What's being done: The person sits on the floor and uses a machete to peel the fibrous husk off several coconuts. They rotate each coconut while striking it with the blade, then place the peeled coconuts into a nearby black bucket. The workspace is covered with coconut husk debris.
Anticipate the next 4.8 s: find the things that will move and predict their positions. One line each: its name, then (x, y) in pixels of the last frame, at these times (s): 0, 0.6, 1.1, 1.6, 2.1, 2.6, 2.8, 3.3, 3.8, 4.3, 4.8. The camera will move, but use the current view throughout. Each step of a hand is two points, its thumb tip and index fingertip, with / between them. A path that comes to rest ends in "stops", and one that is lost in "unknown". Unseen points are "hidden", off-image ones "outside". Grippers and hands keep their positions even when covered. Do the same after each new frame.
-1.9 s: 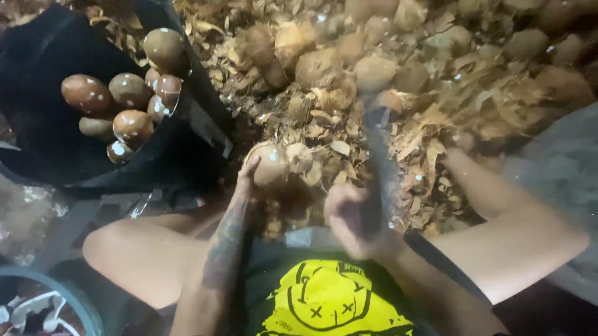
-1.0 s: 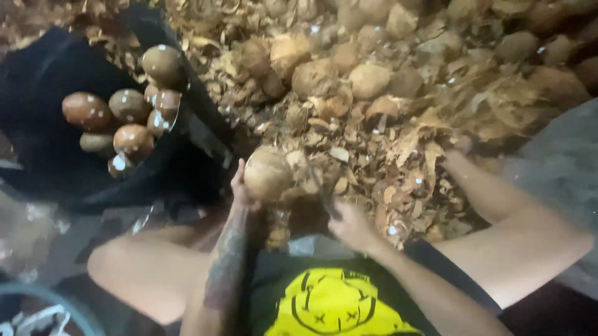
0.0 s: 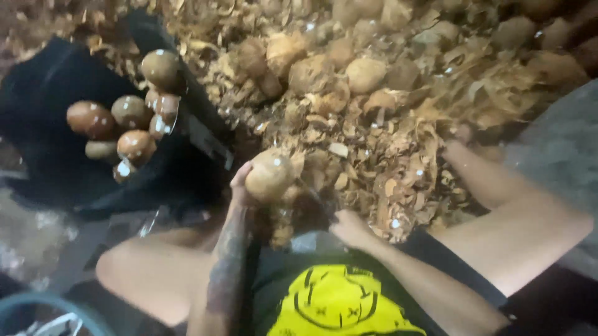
tan coconut with white patches: (270, 175) (273, 180) (271, 176) (270, 161) (273, 169) (272, 169) (270, 172) (237, 149) (15, 233) outside outside
curved machete: (316, 197) (313, 182) (301, 193) (315, 169) (316, 184) (309, 189) (318, 187) (329, 141) (153, 194) (111, 319) (134, 314)
left hand: (253, 161)/(266, 157) (252, 163)/(266, 159) (248, 159)/(267, 157) (261, 159)/(261, 139) (259, 170)/(265, 145) (255, 153)/(269, 150) (250, 155)/(270, 152) (215, 140)/(237, 125) outside outside outside
right hand: (330, 238)/(329, 234) (330, 228)/(325, 218) (318, 242)/(319, 236) (314, 240)/(313, 239) (320, 237)/(322, 236) (325, 222)/(328, 222) (329, 225)/(334, 223) (328, 225)/(329, 232) (224, 262)/(217, 257) (169, 305)/(167, 305) (177, 300)/(184, 303)

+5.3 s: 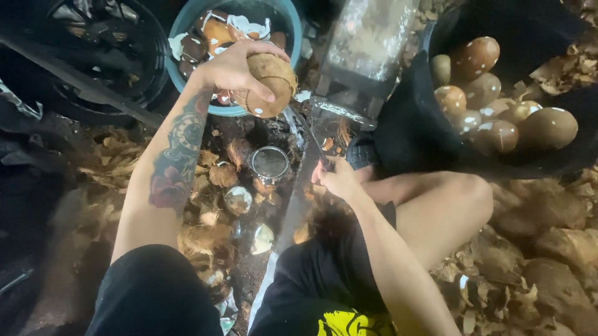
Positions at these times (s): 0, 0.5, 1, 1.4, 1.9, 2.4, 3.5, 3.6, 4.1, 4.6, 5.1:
tan coconut with white patches: (266, 85) (277, 85) (282, 85) (283, 87) (288, 78) (571, 155) (477, 279) (482, 282) (469, 271) (464, 255) (472, 259)
curved machete: (304, 135) (313, 136) (317, 136) (316, 139) (332, 154) outside (457, 320) outside (431, 301) (444, 290) (437, 294)
left hand: (273, 99)/(287, 63) (283, 103)/(299, 67) (285, 106)/(305, 67) (282, 107)/(302, 72) (301, 89)/(303, 53) (536, 99)/(577, 138) (487, 264)/(485, 277) (494, 258)/(498, 279) (494, 249)/(486, 263) (484, 235)/(480, 251) (490, 239)/(485, 252)
right hand: (318, 166)/(314, 181) (319, 166)/(313, 179) (320, 163)/(315, 178) (321, 170)/(315, 179) (317, 179)/(321, 169) (498, 312)/(510, 331) outside (406, 334)/outside (401, 316)/(406, 313) (415, 327)/(403, 319) (409, 315)/(402, 311)

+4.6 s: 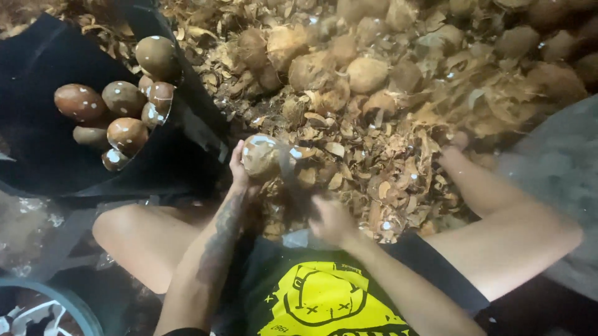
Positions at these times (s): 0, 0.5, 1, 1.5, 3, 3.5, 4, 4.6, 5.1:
tan coconut with white patches: (264, 158) (264, 156) (266, 150) (273, 163) (273, 157) (275, 164) (271, 162) stops
curved machete: (292, 182) (299, 186) (331, 162) (318, 193) (407, 227) (412, 215) (369, 177) (434, 204) (374, 139)
left hand: (244, 142)/(264, 142) (244, 141)/(260, 142) (223, 136)/(274, 129) (257, 142)/(275, 143) (263, 145)/(267, 140) (260, 148)/(273, 148) (255, 146)/(266, 142) (264, 146)/(268, 138) (255, 143)/(270, 136)
right hand: (317, 220)/(316, 222) (312, 216)/(311, 219) (326, 225)/(319, 231) (321, 224)/(322, 213) (323, 228)/(328, 221) (325, 214)/(323, 204) (316, 204)/(318, 207) (330, 219)/(327, 215) (349, 167)/(345, 161)

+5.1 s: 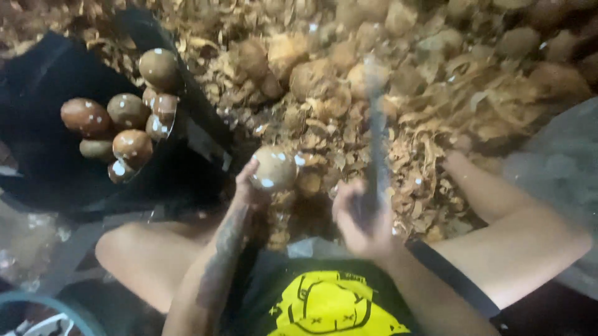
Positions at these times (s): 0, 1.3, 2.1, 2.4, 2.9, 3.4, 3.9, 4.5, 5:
tan coconut with white patches: (274, 169) (271, 170) (268, 170) (280, 182) (281, 177) (276, 174) (277, 175) (271, 181) (273, 182)
curved machete: (376, 145) (321, 201) (329, 154) (319, 205) (390, 279) (435, 266) (405, 217) (382, 250) (400, 220)
left hand: (257, 153)/(271, 146) (246, 153)/(267, 151) (244, 154)/(266, 153) (260, 160)/(274, 160) (262, 161)/(281, 160) (258, 159)/(273, 161) (260, 165)/(277, 163) (249, 160)/(273, 165) (260, 169)/(274, 167)
right hand: (352, 174)/(347, 168) (324, 227)/(321, 224) (329, 214)/(326, 211) (319, 232)/(321, 233) (335, 259)/(354, 230) (343, 276)/(350, 247) (354, 207)/(342, 212) (324, 232)/(321, 222) (330, 234)/(334, 239)

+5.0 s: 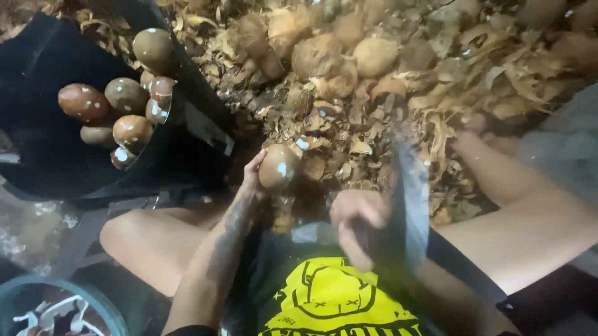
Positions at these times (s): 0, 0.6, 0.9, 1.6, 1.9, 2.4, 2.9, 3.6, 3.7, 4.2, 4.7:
tan coconut with white patches: (278, 167) (275, 163) (260, 158) (267, 156) (268, 164) (267, 162) (267, 171) (275, 169) (270, 167) (278, 167) (140, 58)
curved machete: (409, 205) (393, 228) (314, 171) (368, 190) (329, 193) (321, 193) (306, 195) (313, 189) (333, 176) (355, 137) (303, 179)
left hand: (264, 154)/(279, 152) (257, 150)/(268, 145) (245, 143)/(259, 132) (252, 152)/(264, 136) (245, 157)/(270, 135) (249, 150)/(271, 134) (249, 150)/(273, 144) (264, 144)/(278, 146) (251, 145)/(275, 140) (271, 146)/(280, 150) (87, 105)/(85, 101)
right hand: (337, 220)/(340, 225) (336, 227)/(337, 192) (320, 212)/(321, 215) (298, 205)/(300, 186) (324, 220)/(327, 226) (321, 222)/(324, 225) (321, 232)/(322, 227) (330, 217)/(330, 211) (335, 207)/(336, 199) (335, 165)/(350, 156) (155, 87)/(147, 22)

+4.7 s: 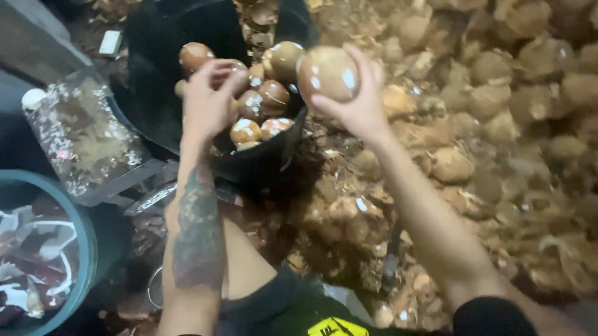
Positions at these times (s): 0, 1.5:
tan coconut with white patches: (328, 77) (280, 65)
curved machete: (392, 252) (414, 241)
left hand: (247, 80)/(243, 73) (352, 157)/(353, 152)
right hand: (314, 101)/(343, 52) (385, 268)/(400, 270)

